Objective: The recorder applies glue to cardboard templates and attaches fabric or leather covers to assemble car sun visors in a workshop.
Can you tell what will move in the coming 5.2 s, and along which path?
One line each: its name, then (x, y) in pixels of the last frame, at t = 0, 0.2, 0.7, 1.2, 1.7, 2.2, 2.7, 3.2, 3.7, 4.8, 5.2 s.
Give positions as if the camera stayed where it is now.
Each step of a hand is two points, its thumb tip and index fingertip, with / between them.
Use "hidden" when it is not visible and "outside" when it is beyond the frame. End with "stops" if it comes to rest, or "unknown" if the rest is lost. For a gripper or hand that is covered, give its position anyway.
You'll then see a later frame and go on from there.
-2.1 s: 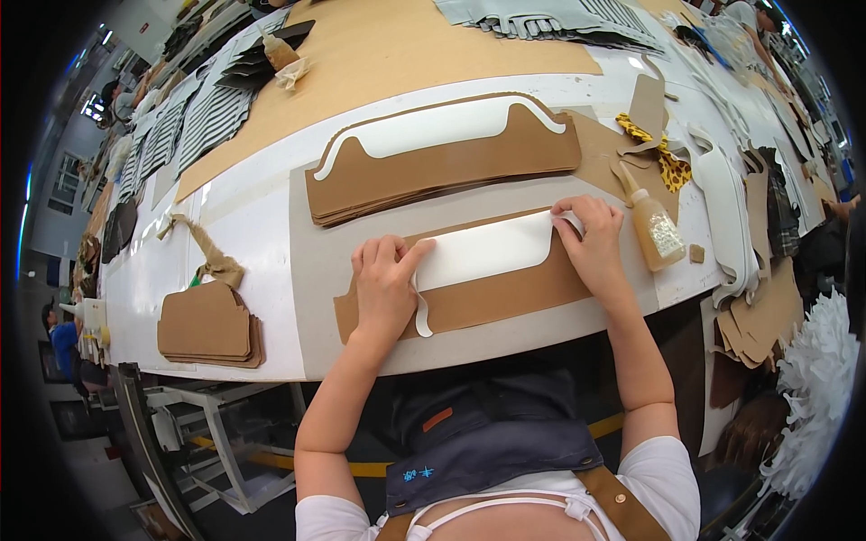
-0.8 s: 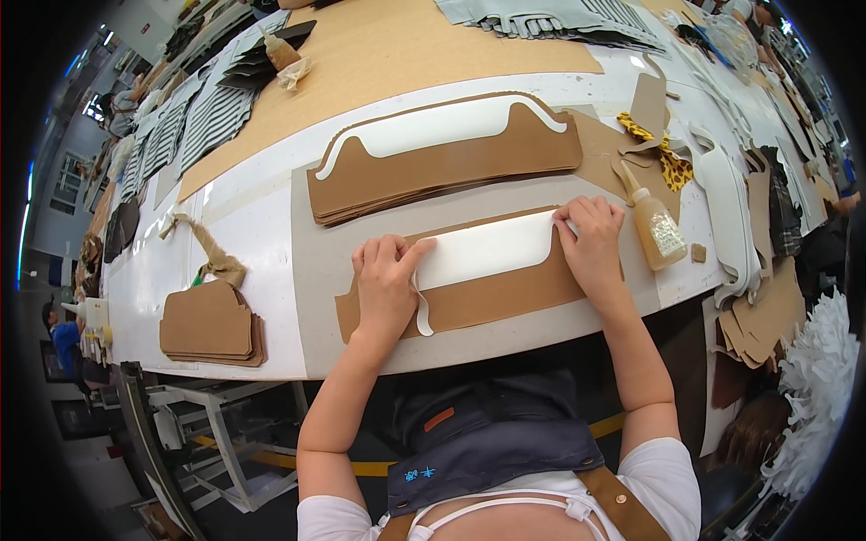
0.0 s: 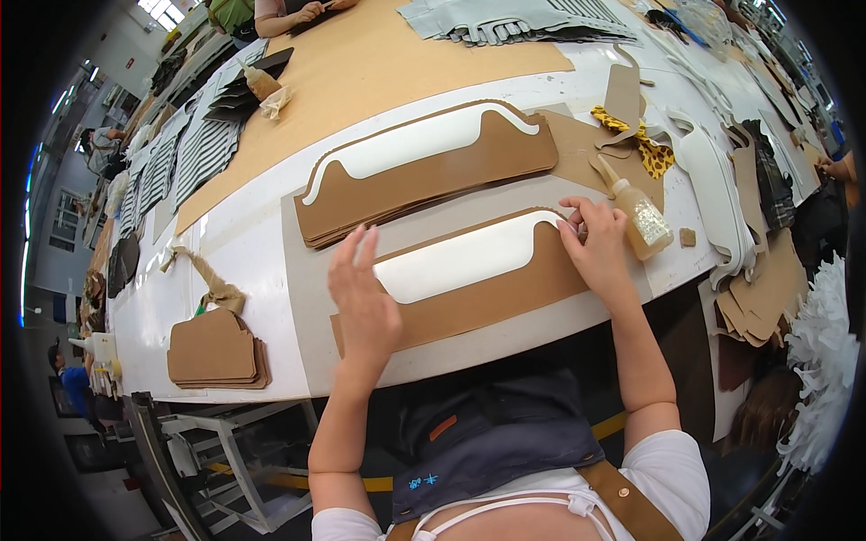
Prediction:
left hand: (374, 296)/(379, 230) (476, 276)/(506, 231) (516, 251)/(540, 221) (522, 255)/(557, 234) (531, 258)/(565, 241) (534, 262)/(567, 243) (538, 273)/(559, 236) (385, 292)/(361, 264) (356, 290)/(346, 278) (339, 338)/(325, 313) (350, 344)/(347, 322)
right hand: (561, 224)/(562, 208) (555, 220)/(556, 201) (584, 241)/(584, 220) (589, 262)/(588, 250) (587, 262)/(586, 251) (587, 262)/(587, 249) (584, 263)/(582, 248) (594, 264)/(589, 244) (439, 302)/(419, 285) (396, 323)/(370, 319) (391, 327)/(364, 320)

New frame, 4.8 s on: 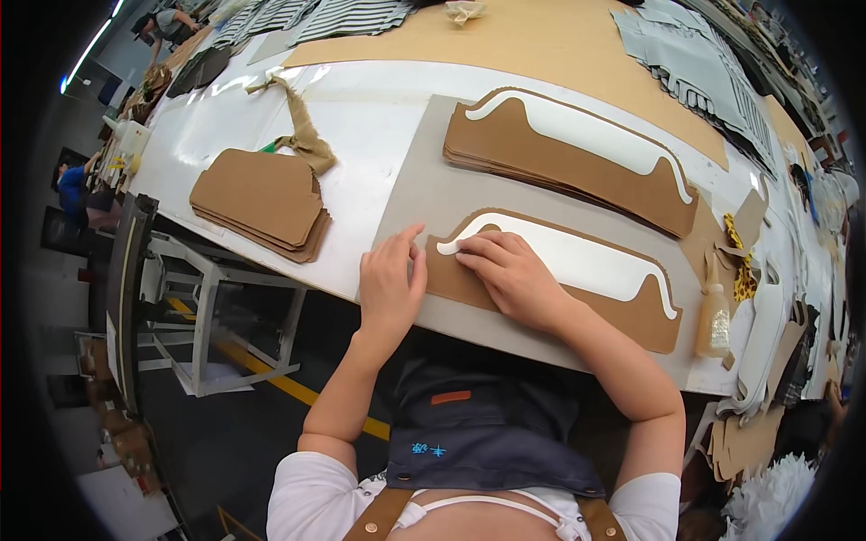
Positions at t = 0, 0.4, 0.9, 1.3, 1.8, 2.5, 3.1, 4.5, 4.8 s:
white shaped cover piece: (575, 262) (571, 257) (573, 254) (572, 256) (570, 256) (570, 256) (569, 256) (589, 187) (590, 129)
brown cardboard template: (564, 293) (564, 293) (564, 293) (564, 293) (564, 293) (564, 293) (562, 289) (581, 221) (581, 158)
left hand: (420, 255)/(424, 223) (425, 267)/(438, 245) (418, 268)/(422, 244) (502, 268)/(503, 219) (507, 276)/(503, 225) (449, 285)/(435, 233) (449, 284)/(441, 235) (541, 147)/(525, 140) (551, 93)/(540, 66)
right hand: (486, 275)/(465, 256) (479, 275)/(460, 254) (467, 277)/(446, 241) (506, 274)/(501, 232) (628, 296)/(640, 271) (669, 318)/(678, 319) (677, 315)/(682, 318) (695, 266)/(696, 266) (690, 206)/(702, 201)

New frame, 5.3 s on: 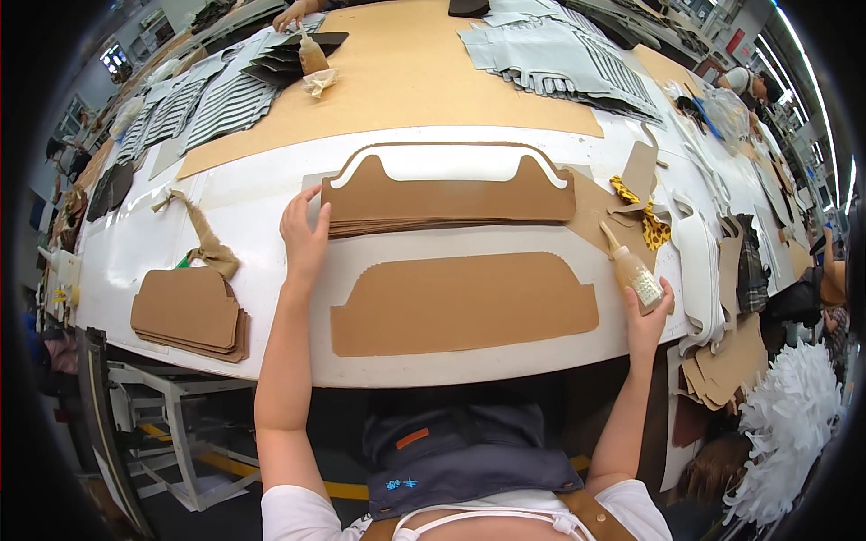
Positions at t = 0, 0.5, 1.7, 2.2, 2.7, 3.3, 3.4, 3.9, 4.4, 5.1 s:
glue squeeze bottle: (636, 279) (656, 323) (637, 341) (626, 335) (615, 320) (598, 307) (592, 306) (556, 305) (517, 303) (457, 299)
left hand: (327, 207)/(319, 188) (306, 209)/(307, 193) (308, 212)/(312, 198) (309, 213)/(313, 199) (309, 213)/(313, 201) (312, 215)/(316, 202) (313, 216)/(316, 202) (314, 213)/(317, 201) (319, 212)/(321, 200) (323, 210)/(320, 195)
right hand: (631, 288)/(658, 278) (673, 335)/(683, 314) (628, 352)/(664, 330) (618, 349)/(654, 326) (606, 332)/(640, 308) (591, 320)/(626, 296) (586, 320)/(620, 295) (549, 320)/(582, 291) unknown

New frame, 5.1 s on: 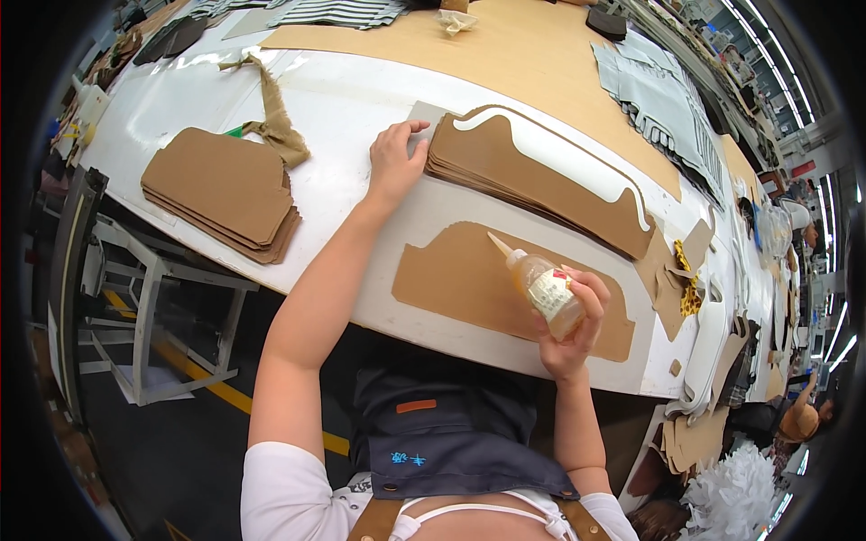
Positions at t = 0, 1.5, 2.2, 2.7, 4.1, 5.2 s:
glue squeeze bottle: (547, 289) (486, 292) (667, 276) (669, 320) stops
left hand: (422, 142)/(424, 125) (406, 128)/(411, 110) (402, 127)/(407, 106) (387, 126)/(392, 111) (382, 129)/(392, 118) (560, 296)/(578, 273)
right hand: (532, 308)/(571, 282) (499, 314)/(531, 271) (693, 299)/(668, 264) (657, 332)/(671, 339) (689, 358)/(706, 362) (714, 350)/(721, 309)

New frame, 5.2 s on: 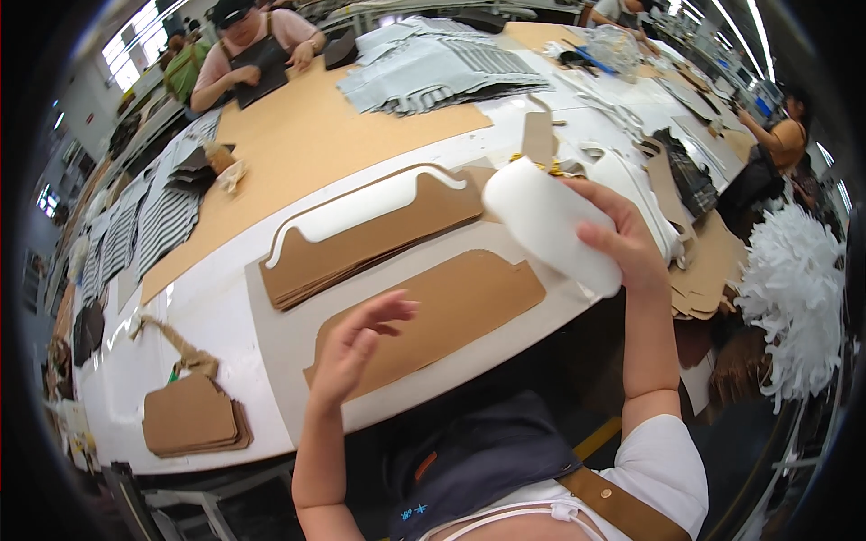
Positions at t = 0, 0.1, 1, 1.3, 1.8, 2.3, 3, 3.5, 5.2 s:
white shaped cover piece: (548, 227) (489, 286) (415, 308) (414, 307) (414, 307) (414, 307) (416, 304) (417, 305) (403, 315)
left hand: (378, 332)/(401, 292) (404, 374)/(420, 311) (353, 331)/(368, 309) (352, 327)/(369, 306) (353, 328)/(369, 308) (357, 325)/(372, 308) (356, 327)/(372, 312) (396, 327)/(417, 288) (474, 299)/(499, 273)
right hand: (574, 229)/(555, 184) (553, 293)/(517, 245) (453, 275)/(443, 275) (455, 272)/(444, 273) (455, 274)/(443, 275) (453, 273)/(443, 274) (462, 268)/(451, 257) (481, 257)/(481, 253) (529, 292)/(526, 284)

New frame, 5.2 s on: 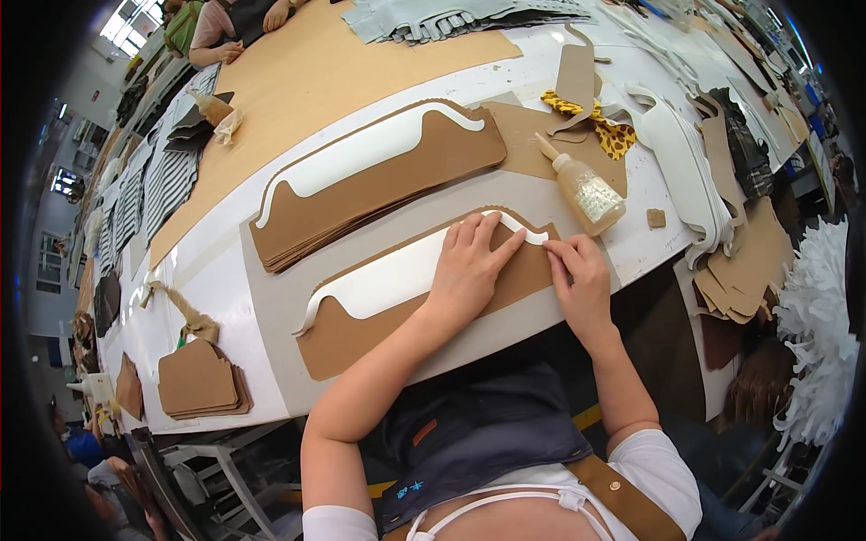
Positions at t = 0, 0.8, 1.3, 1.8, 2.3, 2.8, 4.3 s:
left hand: (489, 258)/(520, 231) (507, 259)/(534, 230) (502, 284)/(479, 226) (318, 320)/(302, 314) (314, 315)/(309, 302) (312, 316)/(308, 305) (315, 322)/(314, 307)
right hand: (554, 256)/(551, 247) (552, 250)/(549, 234) (554, 248)/(543, 227) (555, 239)/(543, 219) (373, 308)/(343, 277) (371, 331)/(340, 281) (366, 338)/(337, 290)

